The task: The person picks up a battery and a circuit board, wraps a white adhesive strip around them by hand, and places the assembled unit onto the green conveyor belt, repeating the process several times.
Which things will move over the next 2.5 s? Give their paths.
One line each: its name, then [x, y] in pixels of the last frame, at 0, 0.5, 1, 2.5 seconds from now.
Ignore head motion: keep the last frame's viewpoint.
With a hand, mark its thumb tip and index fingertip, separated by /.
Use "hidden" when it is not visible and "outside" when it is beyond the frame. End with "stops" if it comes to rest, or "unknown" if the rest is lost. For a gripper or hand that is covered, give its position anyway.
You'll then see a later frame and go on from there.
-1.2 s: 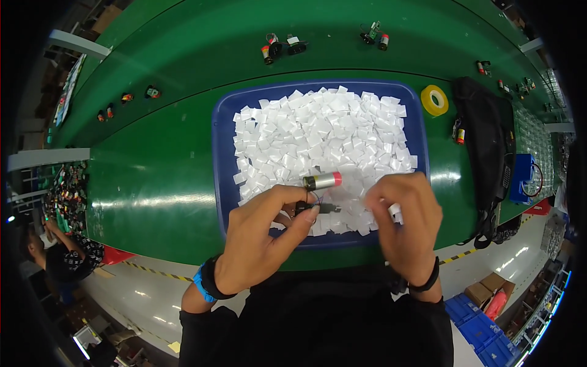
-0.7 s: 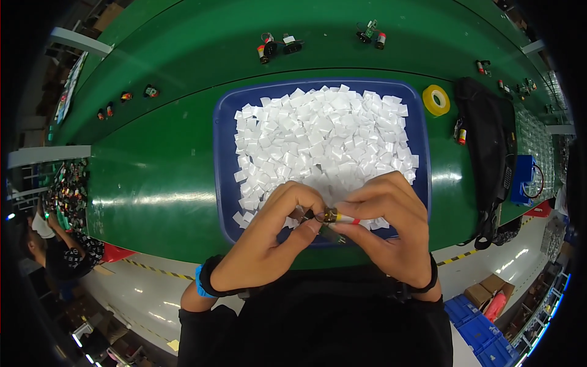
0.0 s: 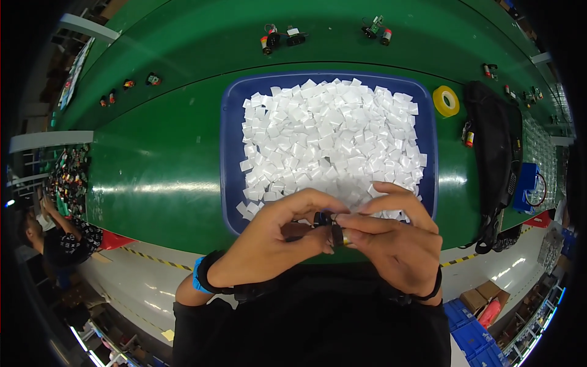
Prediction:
red-capped battery with wired circuit board: [332, 230] [323, 222] [318, 228] [300, 146]
left hand: [322, 238]/[339, 213] [319, 238]/[322, 208] [318, 245]/[319, 208] [269, 155]/[276, 145]
right hand: [350, 246]/[355, 238] [345, 236]/[362, 222] [331, 245]/[346, 225] [356, 213]/[359, 178]

